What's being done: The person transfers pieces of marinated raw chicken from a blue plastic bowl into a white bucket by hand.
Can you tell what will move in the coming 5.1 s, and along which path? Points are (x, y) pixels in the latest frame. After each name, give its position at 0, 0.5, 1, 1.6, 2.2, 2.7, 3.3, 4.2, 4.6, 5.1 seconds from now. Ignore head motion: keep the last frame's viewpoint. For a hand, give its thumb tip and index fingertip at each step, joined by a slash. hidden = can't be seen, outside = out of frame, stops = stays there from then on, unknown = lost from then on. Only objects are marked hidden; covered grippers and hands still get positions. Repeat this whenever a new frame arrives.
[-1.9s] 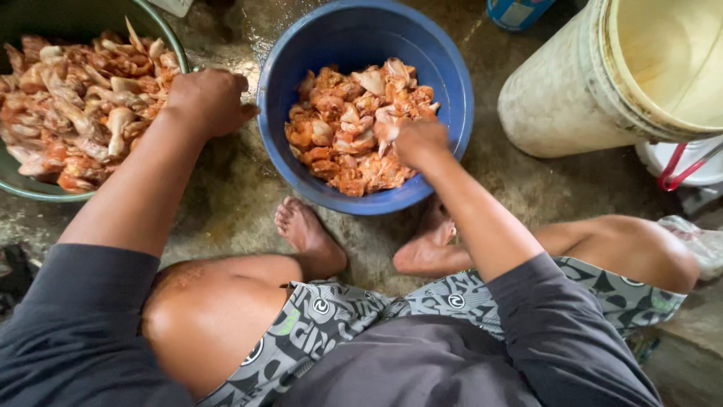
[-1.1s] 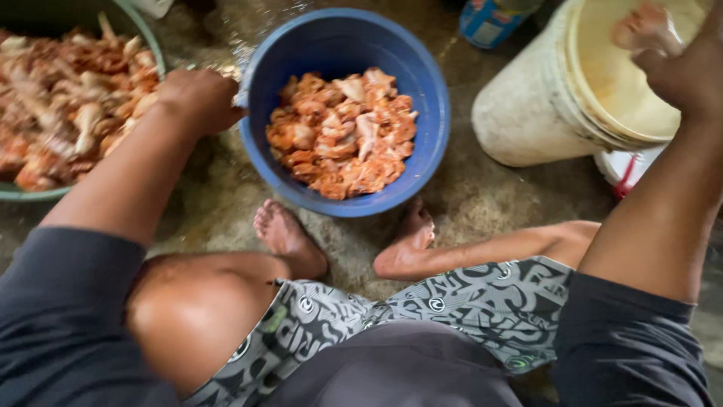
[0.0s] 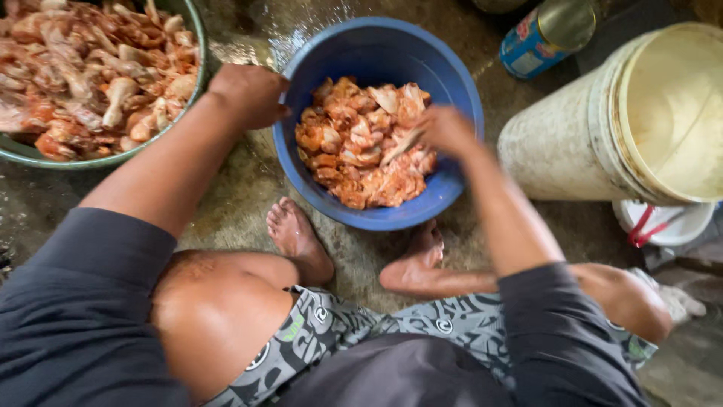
marinated raw chicken piece: (404, 145) outside hidden hidden hidden hidden hidden hidden hidden hidden
marinated raw chicken piece: hidden hidden hidden (351, 147) outside hidden hidden hidden hidden hidden
marinated raw chicken piece: hidden hidden hidden hidden (365, 153) (365, 153) (436, 127) hidden hidden hidden
marinated raw chicken piece: hidden hidden hidden hidden hidden hidden hidden (390, 162) (505, 125) hidden
left hand: (286, 117)/(280, 96) (289, 113)/(281, 91) (281, 116)/(275, 95) (277, 119)/(266, 100) (295, 110)/(286, 92) (283, 113)/(271, 93) stops
right hand: (421, 137)/(412, 127) outside (434, 167)/(432, 148) (356, 157)/(356, 147) outside (384, 155)/(373, 137) (441, 129)/(441, 121) (394, 172)/(397, 154) (523, 152)/(511, 132) (436, 175)/(439, 160)

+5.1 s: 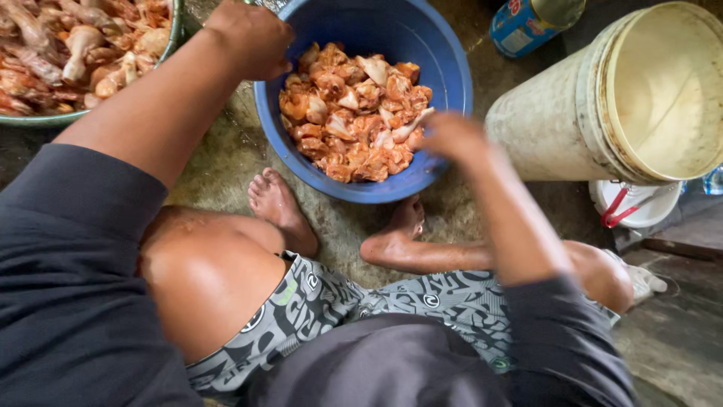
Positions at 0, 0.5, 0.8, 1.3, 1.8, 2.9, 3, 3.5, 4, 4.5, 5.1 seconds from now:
raw chicken drumstick: hidden (408, 137) (397, 141) (701, 86) hidden hidden hidden hidden hidden hidden hidden
marinated raw chicken piece: hidden hidden hidden hidden (369, 171) (600, 95) (718, 77) hidden hidden hidden hidden
marinated raw chicken piece: hidden hidden hidden hidden hidden hidden hidden hidden hidden (373, 164) (597, 95)
right hand: (426, 152)/(430, 138) (421, 142)/(417, 131) (416, 159)/(405, 150) (659, 129)/(686, 104) (375, 178)/(378, 169) (585, 121)/(588, 96) (654, 121)/(675, 92) (375, 171)/(371, 153) (399, 152)/(397, 148) (379, 177)/(380, 168) (608, 129)/(595, 114)

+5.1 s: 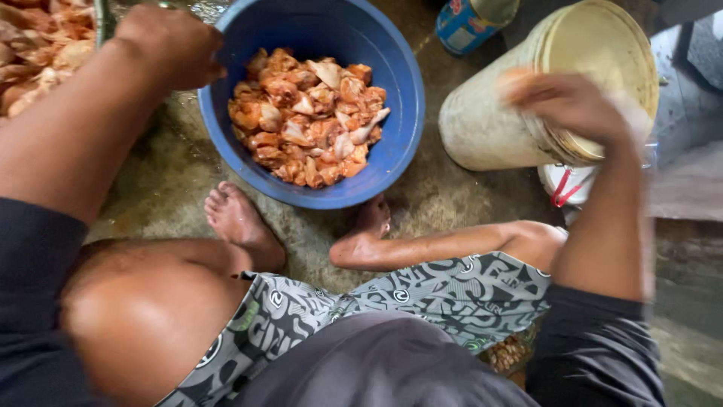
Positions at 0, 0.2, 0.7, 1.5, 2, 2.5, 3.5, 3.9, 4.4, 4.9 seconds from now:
marinated raw chicken piece: (522, 84) (623, 73) hidden hidden hidden hidden hidden hidden hidden hidden
marinated raw chicken piece: hidden hidden hidden hidden hidden (288, 132) (633, 67) hidden hidden hidden
right hand: (535, 114)/(522, 101) (589, 91)/(593, 71) (325, 179)/(319, 167) (306, 175)/(306, 165) (554, 97)/(578, 54) (298, 142)/(292, 117) (630, 81)/(675, 48) (319, 153)/(317, 139) (350, 148)/(343, 142) (339, 183)/(325, 163)

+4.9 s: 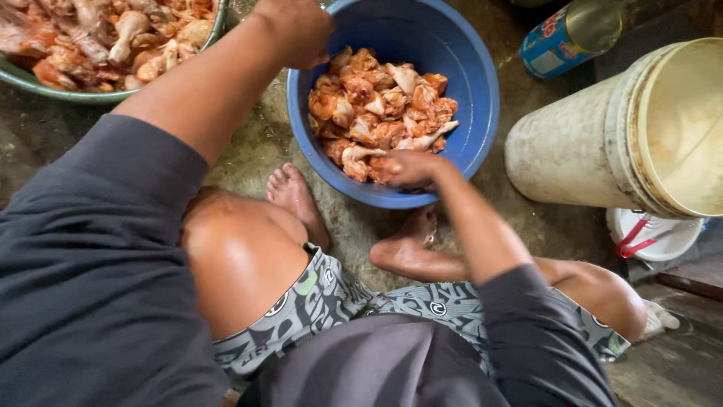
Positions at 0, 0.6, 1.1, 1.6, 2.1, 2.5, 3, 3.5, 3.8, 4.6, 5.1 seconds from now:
marinated raw chicken piece: (384, 167) (689, 130) hidden hidden hidden hidden hidden hidden hidden hidden hidden
marinated raw chicken piece: hidden hidden hidden (366, 121) (676, 138) hidden hidden hidden hidden hidden hidden
marinated raw chicken piece: hidden hidden hidden hidden hidden hidden hidden (362, 140) (507, 119) hidden hidden
marinated raw chicken piece: hidden hidden hidden hidden hidden hidden hidden hidden hidden (354, 109) (394, 131)
left hand: (323, 64)/(314, 40) (315, 59)/(304, 41) (307, 63)/(297, 43) (310, 61)/(298, 46) (318, 60)/(303, 40) (313, 61)/(302, 44) (318, 62)/(303, 44) (316, 53)/(314, 43) (318, 54)/(313, 38) (316, 56)/(304, 40) (316, 59)/(304, 41)
right hand: (392, 186)/(382, 163) (598, 110)/(616, 88) (364, 143)/(361, 126) (356, 131)/(354, 118) (698, 92)/(697, 92) (351, 102)/(357, 83) (404, 120)/(407, 105) (364, 148)/(363, 136) (512, 128)/(510, 119) (353, 129)/(358, 94) (410, 134)/(400, 123)

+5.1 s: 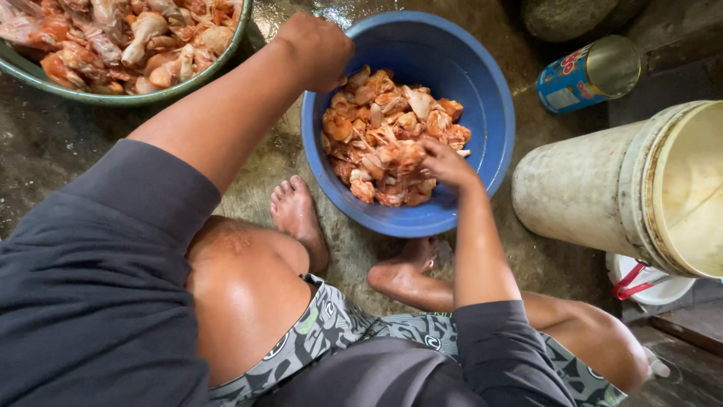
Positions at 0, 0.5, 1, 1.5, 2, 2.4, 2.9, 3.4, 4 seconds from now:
marinated raw chicken piece: (403, 156) (606, 155) hidden hidden hidden hidden hidden hidden hidden
marinated raw chicken piece: hidden hidden hidden (388, 167) (462, 141) (718, 175) hidden hidden hidden
right hand: (419, 162)/(410, 149) (636, 163)/(617, 136) (657, 143)/(654, 131) (379, 174)/(379, 159) (465, 146)/(465, 127) outside (543, 123)/(552, 114) (406, 171)/(406, 161) (411, 185)/(388, 170)

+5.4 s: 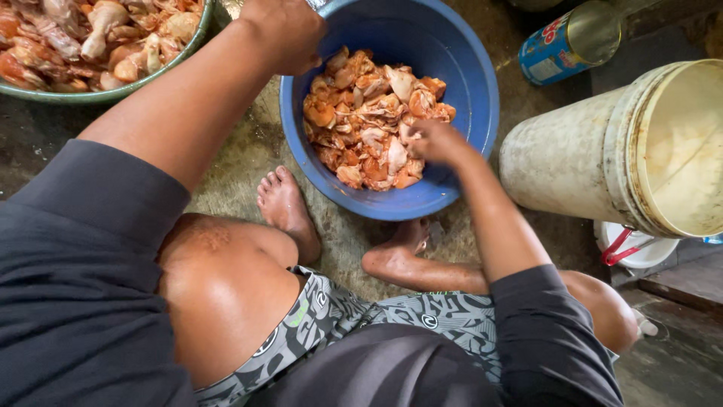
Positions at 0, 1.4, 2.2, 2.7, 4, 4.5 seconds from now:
marinated raw chicken piece: hidden (372, 159) (691, 137) hidden hidden hidden
marinated raw chicken piece: hidden hidden hidden (426, 122) (709, 153) hidden
right hand: (413, 148)/(411, 136) (375, 169)/(389, 158) outside (421, 148)/(419, 139) outside (397, 151)/(394, 133)

